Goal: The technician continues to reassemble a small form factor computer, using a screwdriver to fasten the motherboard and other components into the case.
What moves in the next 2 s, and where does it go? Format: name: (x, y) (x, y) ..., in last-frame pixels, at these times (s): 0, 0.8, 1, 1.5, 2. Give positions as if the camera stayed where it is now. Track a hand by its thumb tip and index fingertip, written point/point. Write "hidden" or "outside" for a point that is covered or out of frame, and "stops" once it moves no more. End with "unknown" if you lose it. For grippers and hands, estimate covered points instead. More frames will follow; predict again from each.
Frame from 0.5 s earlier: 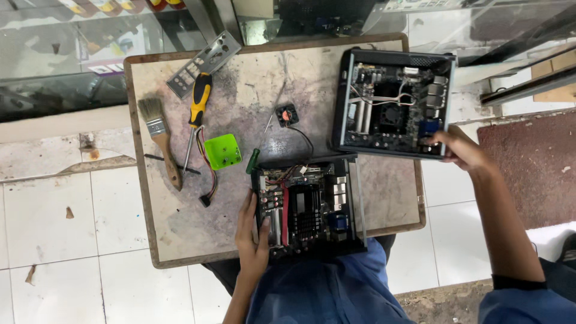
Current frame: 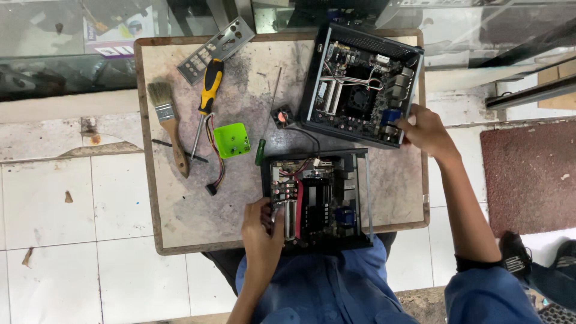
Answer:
motherboard with black heatsink and red cable: (314, 202) (307, 205) (295, 212) (309, 259) (310, 260)
left hand: (279, 211)/(272, 202) (261, 201)/(261, 199) (239, 206)/(238, 202) (258, 224)/(259, 221) (252, 255)/(252, 248)
right hand: (398, 119)/(400, 121) (363, 180)/(358, 176) (377, 180)/(368, 169) (385, 209)/(360, 205) (378, 228)/(374, 204)

